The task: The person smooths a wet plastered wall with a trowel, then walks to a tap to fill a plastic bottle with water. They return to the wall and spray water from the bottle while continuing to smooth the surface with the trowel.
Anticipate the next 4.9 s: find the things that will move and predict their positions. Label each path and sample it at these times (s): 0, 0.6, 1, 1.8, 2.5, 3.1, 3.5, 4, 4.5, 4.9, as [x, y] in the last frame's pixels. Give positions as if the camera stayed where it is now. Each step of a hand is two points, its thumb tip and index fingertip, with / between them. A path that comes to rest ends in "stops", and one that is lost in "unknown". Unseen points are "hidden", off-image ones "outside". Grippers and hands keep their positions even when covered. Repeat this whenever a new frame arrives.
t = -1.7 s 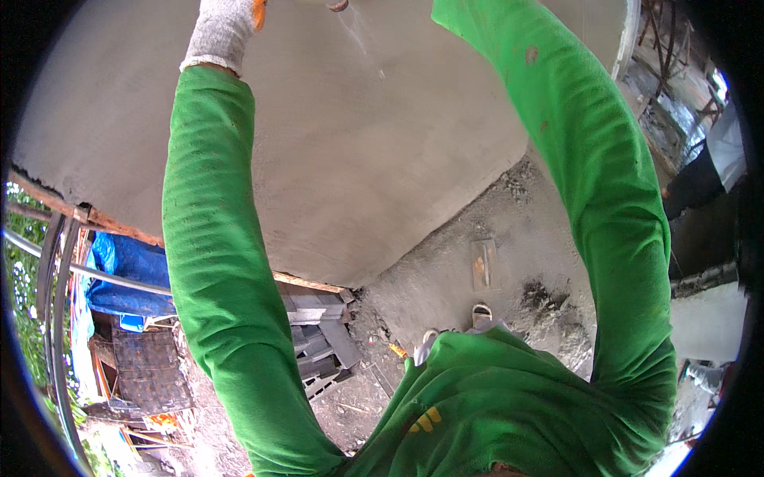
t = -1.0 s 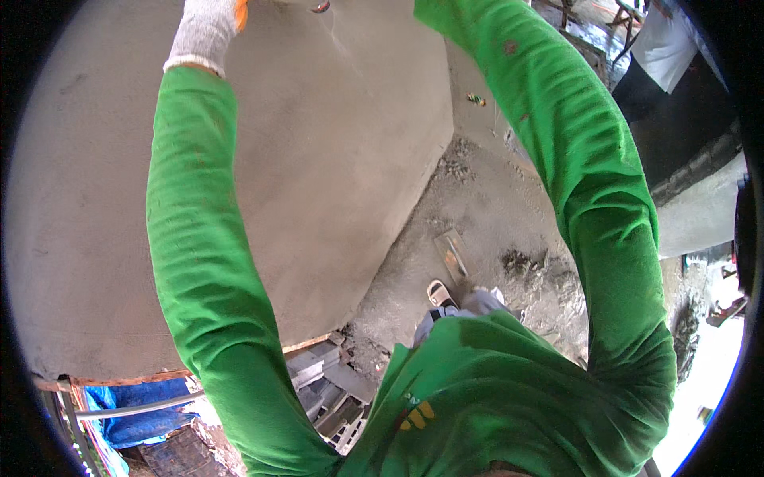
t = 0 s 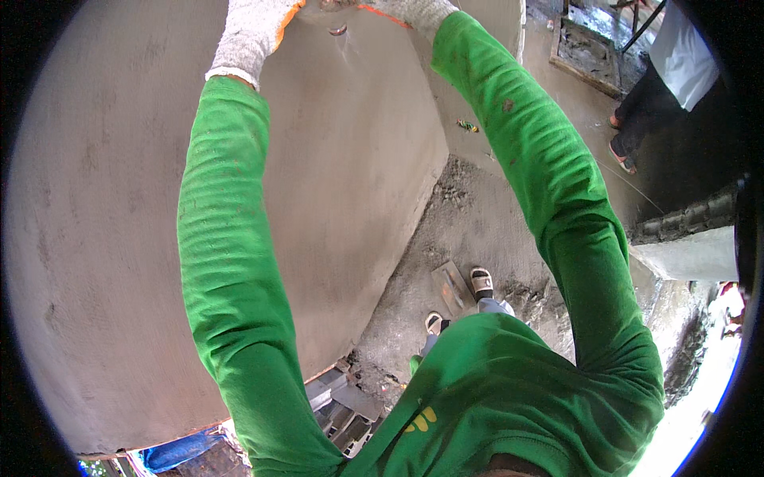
clear plastic bottle: [334, 12] outside outside [418, 4] [407, 40] [443, 52] [449, 57] [433, 111] [421, 157] [422, 194]

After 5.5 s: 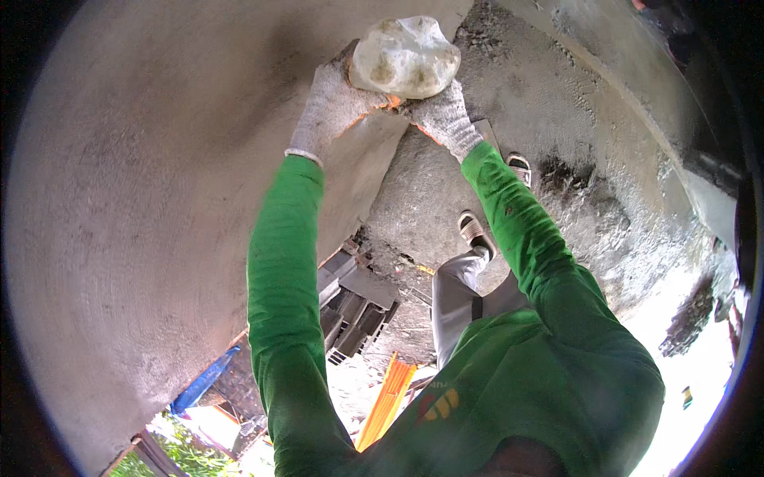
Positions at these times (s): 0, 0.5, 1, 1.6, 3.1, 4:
clear plastic bottle: [403, 57] [338, 123] [291, 191] [316, 227] [427, 141] [417, 209]
left hand: [400, 102]/[379, 62] [318, 192]/[289, 134] [287, 252]/[254, 199] [308, 261]/[279, 230] [400, 159]/[379, 128] [402, 198]/[415, 185]
right hand: [390, 105]/[402, 89] [339, 159]/[344, 126] [290, 233]/[302, 184] [330, 246]/[327, 216] [405, 143]/[410, 118] [425, 201]/[416, 189]

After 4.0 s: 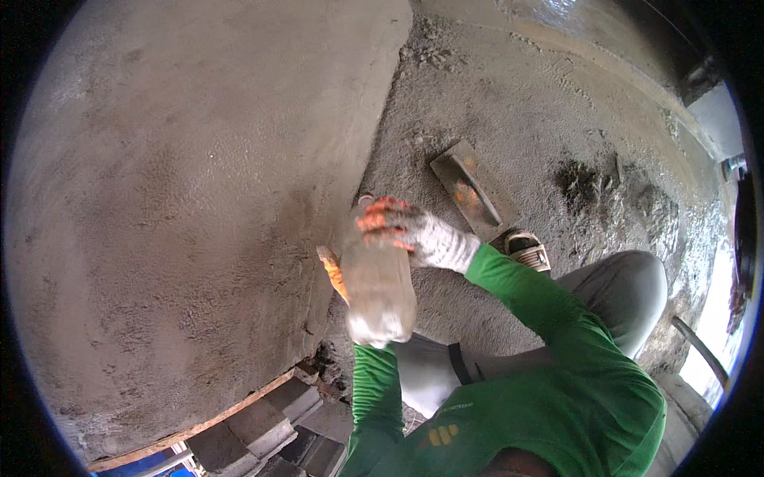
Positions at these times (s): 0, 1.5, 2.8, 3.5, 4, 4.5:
clear plastic bottle: [377, 280] [384, 320] [377, 326] [378, 339] [371, 311] [340, 329]
rectangular plastering trowel: [473, 191] [221, 163] [171, 363] [247, 148] [285, 98] [312, 79]
left hand: [345, 263]/[368, 239] [396, 322]/[367, 331] [391, 323]/[364, 326] [392, 340]/[359, 340] [382, 323]/[352, 320] [335, 351]/[322, 335]
right hand: [391, 260]/[366, 237] [234, 176]/[236, 165] [195, 357]/[180, 341] [252, 128]/[259, 118] [292, 84]/[291, 87] [315, 75]/[314, 83]

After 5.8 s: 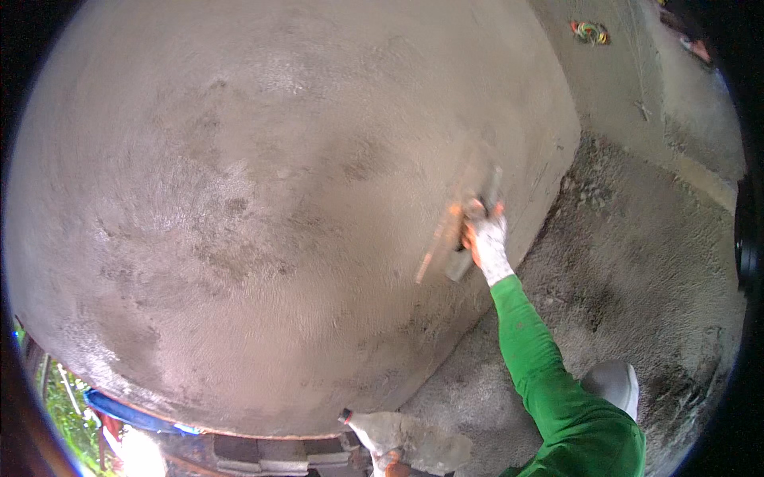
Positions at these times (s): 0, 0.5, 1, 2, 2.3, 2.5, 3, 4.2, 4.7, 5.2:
clear plastic bottle: [408, 439] [412, 432] [394, 425] [350, 454] [358, 469] [360, 464] [265, 457] [359, 471] outside [354, 475]
rectangular plastering trowel: [460, 217] [416, 232] [363, 296] [195, 381] [240, 345] [216, 350] [261, 339] [270, 380] [306, 391] [276, 384]
left hand: [388, 448]/[395, 434] [390, 440]/[399, 429] [369, 435]/[381, 423] [346, 462]/[338, 446] [346, 472]/[345, 458] [338, 465]/[346, 451] [258, 452]/[256, 436] [345, 468]/[351, 455] [358, 475]/[364, 463] [338, 470]/[346, 458]
right hand: [491, 197]/[465, 203] [407, 231]/[415, 210] [343, 256]/[354, 251] [219, 385]/[193, 367] [246, 340]/[222, 339] [223, 359]/[218, 340] [291, 362]/[275, 343] [296, 394]/[295, 391] [327, 400]/[307, 396] [294, 392]/[276, 386]

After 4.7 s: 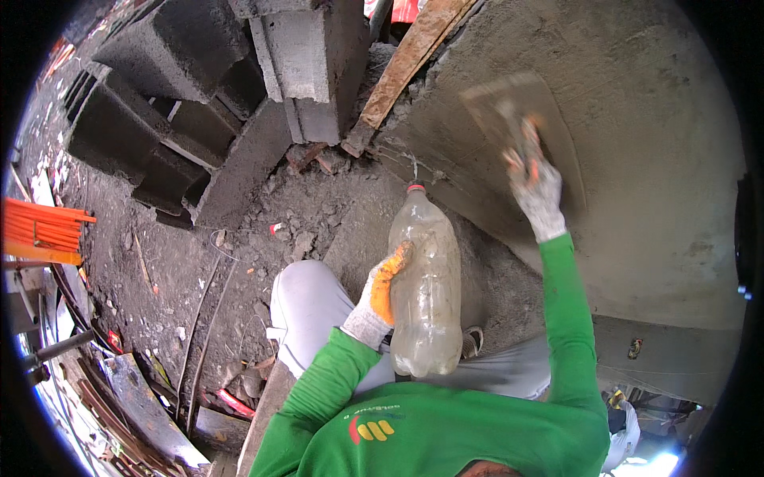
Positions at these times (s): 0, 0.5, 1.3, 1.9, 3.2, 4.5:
clear plastic bottle: [425, 284] [470, 288] [570, 257] [660, 265] [670, 251] [628, 245]
rectangular plastering trowel: [523, 137] [587, 147] [581, 189] [505, 104] hidden [687, 221]
left hand: [400, 250]/[422, 246] [449, 249]/[463, 242] [559, 180]/[562, 165] [658, 150]/[655, 139] [676, 141]/[673, 138] [653, 180]/[646, 165]
right hand: [507, 166]/[511, 135] [574, 172]/[585, 146] [526, 150]/[521, 138] [534, 166]/[545, 153] [652, 21]/[651, 12] [696, 232]/[691, 222]

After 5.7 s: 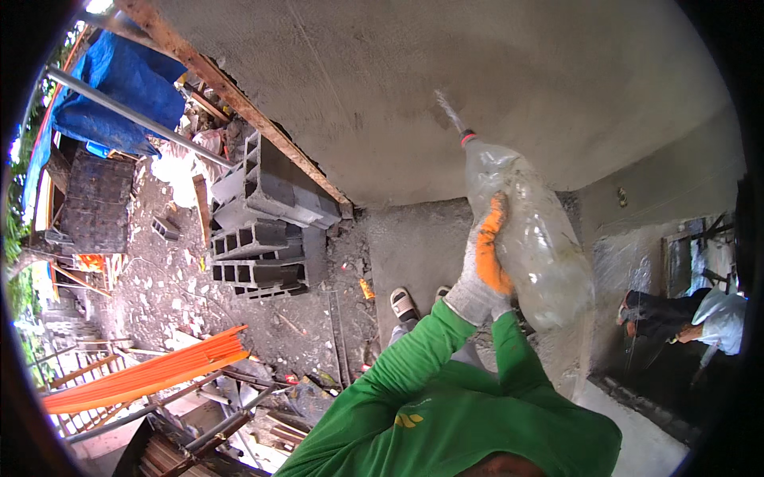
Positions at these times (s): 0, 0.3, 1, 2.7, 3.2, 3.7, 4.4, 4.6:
clear plastic bottle: [528, 229] [534, 225] [313, 228] [279, 218] [326, 189] [333, 197] [347, 197] [364, 198]
rectangular plastering trowel: [523, 320] [471, 253] [379, 139] [471, 110] [508, 60] [487, 53] [600, 88] [528, 121]
left hand: [490, 198]/[511, 194] [493, 195]/[510, 191] [291, 219]/[303, 205] [265, 214]/[274, 201] [303, 187]/[317, 173] [319, 196]/[329, 178] [333, 194]/[341, 181] [352, 193]/[355, 185]
right hand: [498, 257]/[496, 254] [492, 262]/[489, 260] [382, 147]/[394, 140] [458, 131]/[473, 126] [508, 86]/[518, 85] [496, 77]/[510, 70] [602, 93]/[600, 91] [547, 118]/[548, 121]

